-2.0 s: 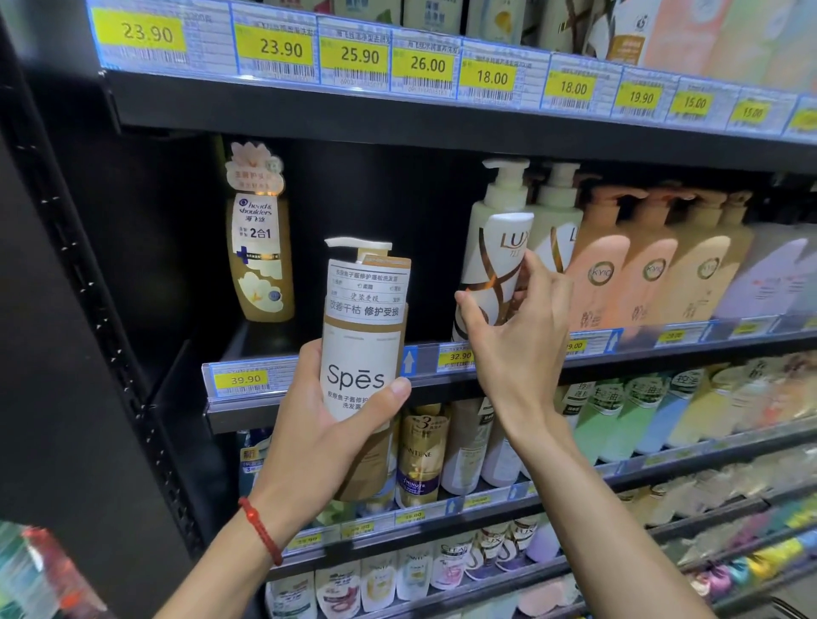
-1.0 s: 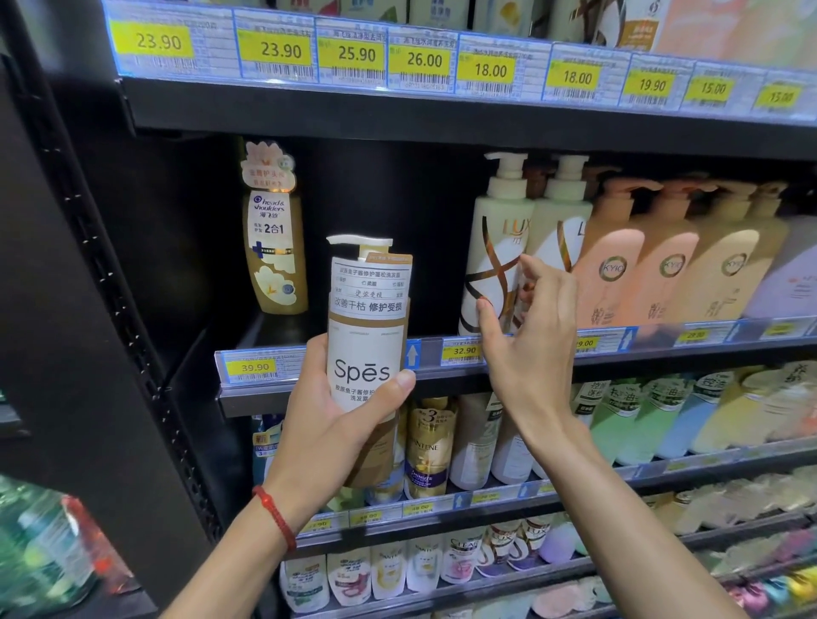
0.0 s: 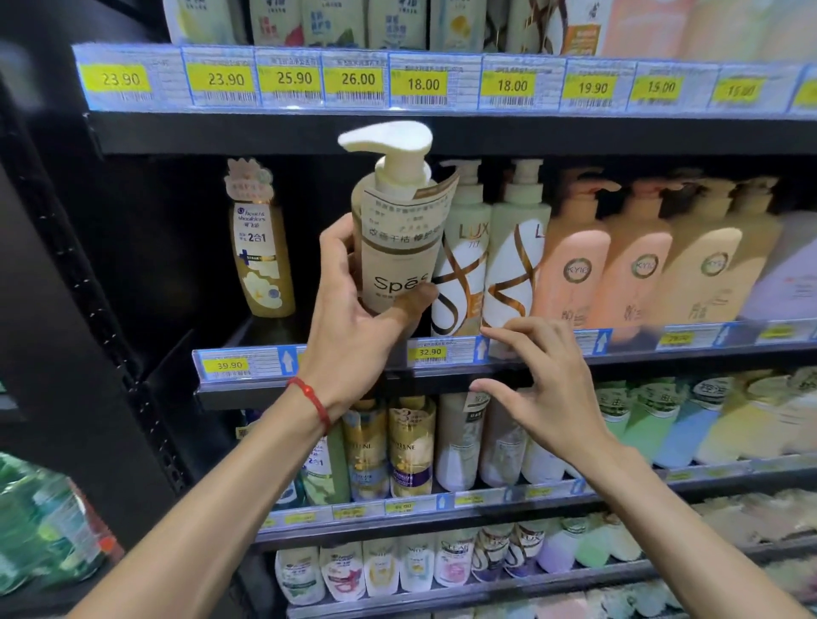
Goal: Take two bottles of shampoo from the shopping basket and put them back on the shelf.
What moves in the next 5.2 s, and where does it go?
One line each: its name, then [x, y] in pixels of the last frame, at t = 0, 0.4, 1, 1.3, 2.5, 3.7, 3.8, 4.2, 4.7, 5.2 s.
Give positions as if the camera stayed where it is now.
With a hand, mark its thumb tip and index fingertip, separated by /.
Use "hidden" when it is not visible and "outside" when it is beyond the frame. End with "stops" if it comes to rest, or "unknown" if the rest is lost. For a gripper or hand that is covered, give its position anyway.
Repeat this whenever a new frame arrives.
brown Spes pump bottle: [398, 249] [411, 267] [404, 258] [402, 258] hidden hidden hidden hidden hidden hidden
left hand: [430, 286]/[373, 222] [437, 302]/[392, 243] [435, 291]/[381, 279] [423, 306]/[379, 277] outside outside outside outside outside outside
right hand: [477, 381]/[492, 329] [476, 379]/[490, 330] [475, 380]/[491, 330] [476, 379]/[492, 329] outside outside outside outside outside outside

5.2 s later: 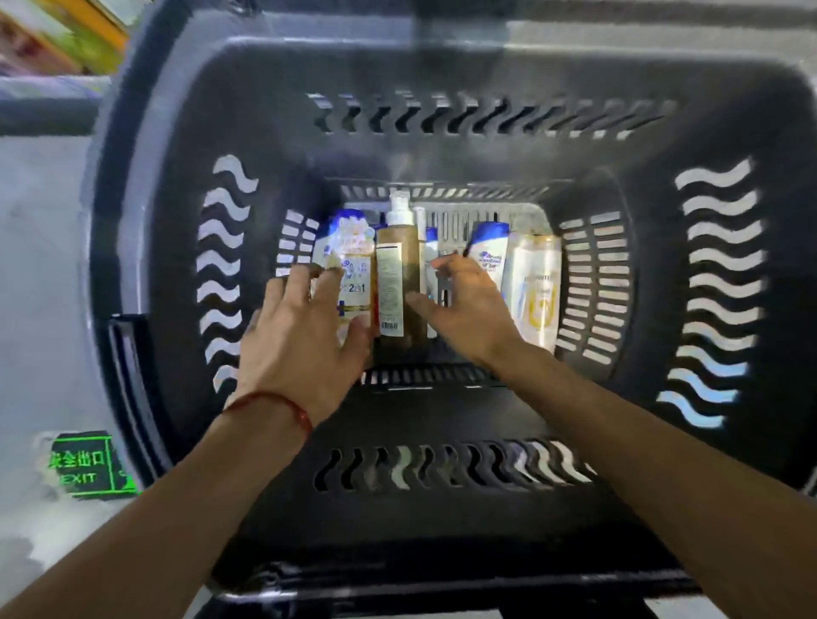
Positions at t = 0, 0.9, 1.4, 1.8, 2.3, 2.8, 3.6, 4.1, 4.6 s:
brown Spes pump bottle: [398, 281] [449, 300] [466, 285] [504, 309] hidden hidden hidden hidden hidden
gold Head & Shoulders 2-in-1 pump bottle: [352, 281] [350, 287] [353, 287] [372, 310] [388, 534] hidden hidden hidden hidden
left hand: [361, 311]/[335, 267] [356, 324]/[330, 299] [369, 315]/[331, 299] [385, 323]/[355, 319] unknown
right hand: [408, 298]/[429, 268] [424, 339]/[467, 302] [433, 324]/[479, 290] [462, 345]/[497, 304] unknown

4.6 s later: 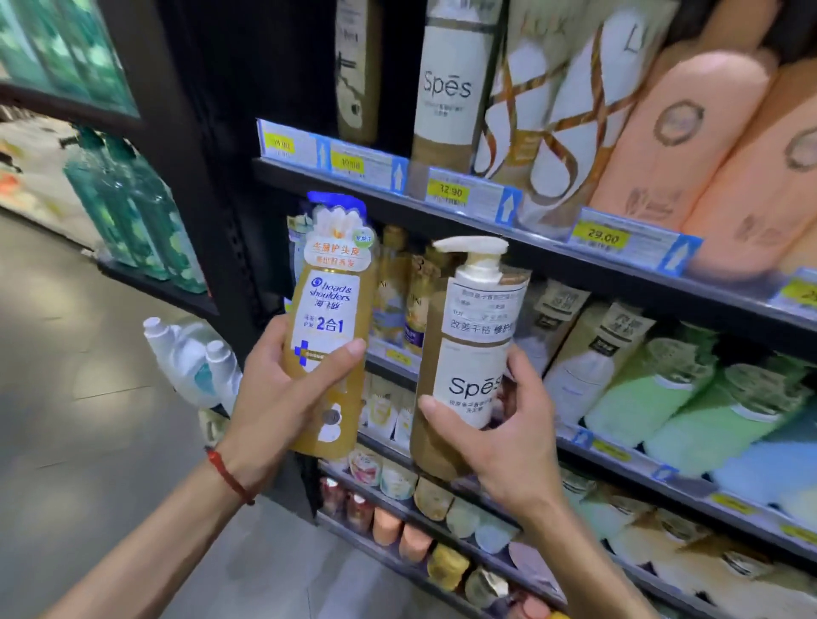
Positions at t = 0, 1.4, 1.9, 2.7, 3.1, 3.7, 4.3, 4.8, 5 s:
brown Spes pump bottle: [467, 366] [366, 17] [364, 51] [375, 48] stops
gold Head & Shoulders 2-in-1 pump bottle: [325, 329] [221, 86] [221, 89] [219, 90] [219, 90] [244, 12] [295, 20] [318, 39] [322, 40]
left hand: [358, 345]/[331, 319] [235, 104]/[240, 94] [234, 108]/[238, 94] [228, 107]/[239, 97] [228, 110]/[237, 97] [257, 54]/[238, 7] [306, 60]/[289, 20] [323, 62]/[311, 55] [324, 69]/[320, 61]
right hand: [421, 406]/[467, 339] [309, 39]/[397, 3] [327, 85]/[405, 33] [343, 86]/[416, 48] [357, 102]/[412, 63] [387, 204]/[423, 164] [398, 215]/[435, 166] stops

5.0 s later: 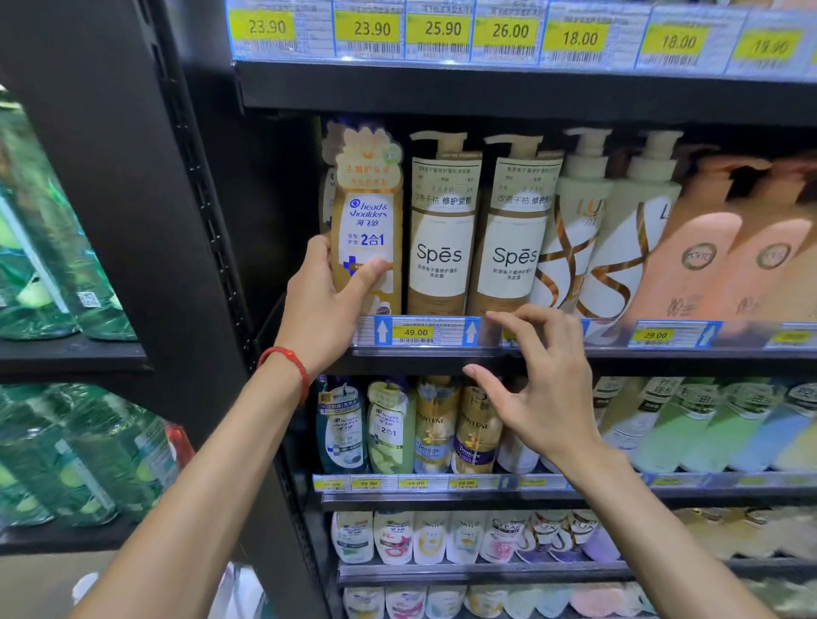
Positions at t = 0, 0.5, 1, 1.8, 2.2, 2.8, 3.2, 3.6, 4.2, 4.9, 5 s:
left hand: [379, 256]/[356, 244] [373, 305]/[322, 244] [432, 478]/[424, 411] outside outside outside outside outside outside outside outside
right hand: [475, 363]/[499, 315] [481, 364]/[498, 314] [523, 470]/[530, 412] outside outside outside outside outside outside outside outside

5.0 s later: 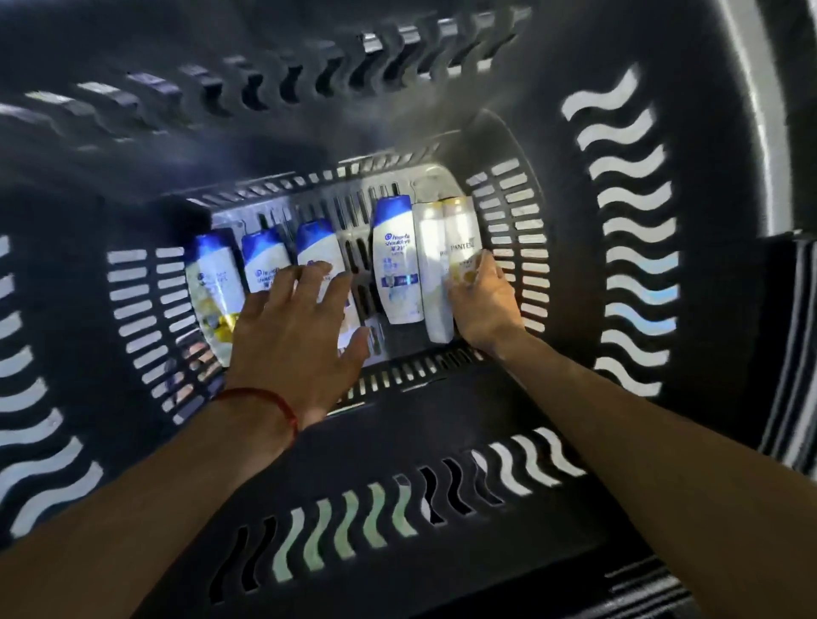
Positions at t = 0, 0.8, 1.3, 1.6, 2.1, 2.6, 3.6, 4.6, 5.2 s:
white Pantene bottle with yellow label: [462, 259] [472, 296] [488, 319] [493, 321] [522, 312] [524, 316] hidden hidden hidden
white Head & Shoulders bottle with blue cap: [397, 260] [397, 260] [387, 254] [372, 240] [371, 244] [371, 244] [371, 244] [371, 244] hidden
left hand: [360, 327]/[341, 278] [392, 311]/[385, 280] [428, 312]/[422, 280] [433, 299]/[401, 250] [450, 287]/[420, 269] [441, 298]/[417, 280] unknown
right hand: [452, 272]/[470, 261] [457, 293]/[486, 285] [473, 303]/[510, 298] [480, 306]/[513, 306] [512, 309]/[531, 290] [515, 314]/[538, 288] unknown

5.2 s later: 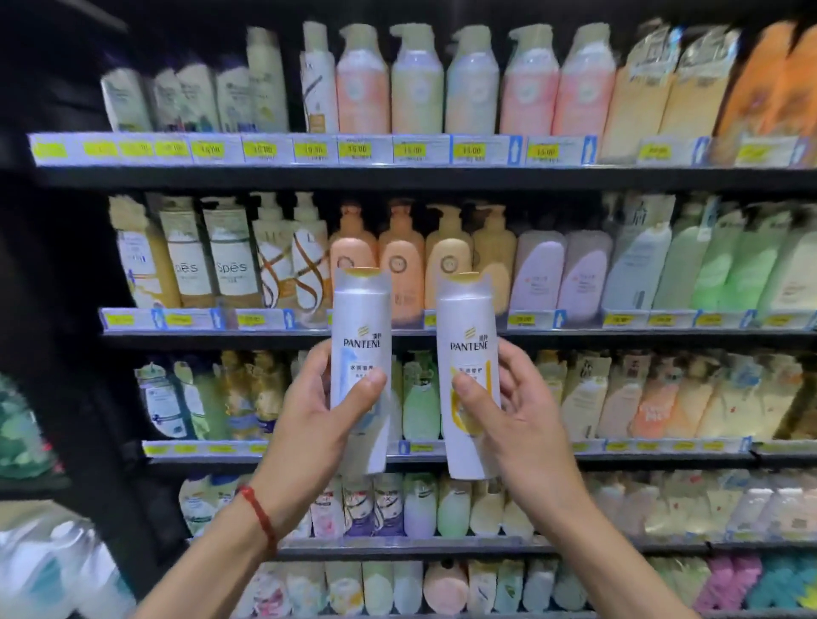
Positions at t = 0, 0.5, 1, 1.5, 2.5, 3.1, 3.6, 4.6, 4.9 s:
white Pantene bottle with yellow label: [468, 374] [397, 214] [254, 104] [240, 33] [251, 71] [258, 75] stops
white Pantene bottle with blue label: [361, 370] [300, 215] [191, 123] [174, 90] [183, 99] [186, 105] [186, 106] [195, 33] [222, 61]
left hand: [378, 376]/[370, 343] [312, 216]/[307, 198] [197, 124]/[201, 104] [179, 89]/[185, 71] [188, 93]/[192, 80] [188, 97]/[197, 88] [185, 98]/[198, 89] [211, 44]/[191, 8] [232, 70]/[218, 48]
right hand: [460, 379]/[466, 340] [393, 221]/[400, 196] [267, 115]/[275, 86] [251, 55]/[263, 25] [258, 87]/[282, 55] [267, 88]/[295, 59] [274, 98]/[294, 64] [283, 150]/[295, 137] [275, 168]/[293, 132]

